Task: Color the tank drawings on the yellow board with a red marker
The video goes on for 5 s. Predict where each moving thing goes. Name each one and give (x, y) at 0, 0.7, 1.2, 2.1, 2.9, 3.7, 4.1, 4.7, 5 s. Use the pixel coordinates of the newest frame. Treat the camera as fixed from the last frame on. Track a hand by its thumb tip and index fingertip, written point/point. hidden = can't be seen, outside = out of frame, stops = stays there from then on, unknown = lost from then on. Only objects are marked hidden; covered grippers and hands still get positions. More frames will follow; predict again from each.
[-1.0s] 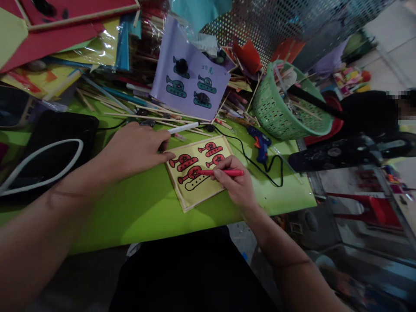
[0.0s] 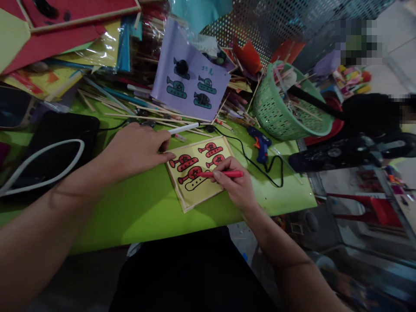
red marker: (222, 174) (222, 174) (224, 172) (222, 173) (224, 173) (223, 174) (232, 172) (241, 181) (241, 184)
left hand: (172, 155)/(161, 152) (173, 155)/(161, 152) (173, 153)/(161, 152) (172, 155)/(162, 151) (172, 154)/(160, 151) (173, 156)/(162, 151) (172, 155)/(161, 151) (170, 148)/(163, 149) (174, 144)/(165, 146)
right hand: (210, 170)/(216, 173) (210, 170)/(216, 173) (211, 167)/(217, 172) (209, 169)/(214, 172) (212, 169)/(219, 173) (210, 170)/(216, 173) (223, 166)/(225, 170) (238, 181)/(236, 179) (237, 184)/(234, 182)

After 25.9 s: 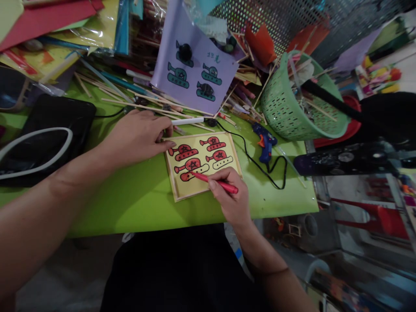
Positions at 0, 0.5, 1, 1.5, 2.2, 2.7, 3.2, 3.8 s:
red marker: (215, 182) (217, 182) (219, 180) (224, 178) (228, 177) (231, 175) (233, 176) (233, 178)
right hand: (208, 180)/(209, 182) (209, 180)/(211, 182) (212, 179)/(213, 180) (218, 175)/(219, 178) (223, 172)/(224, 175) stops

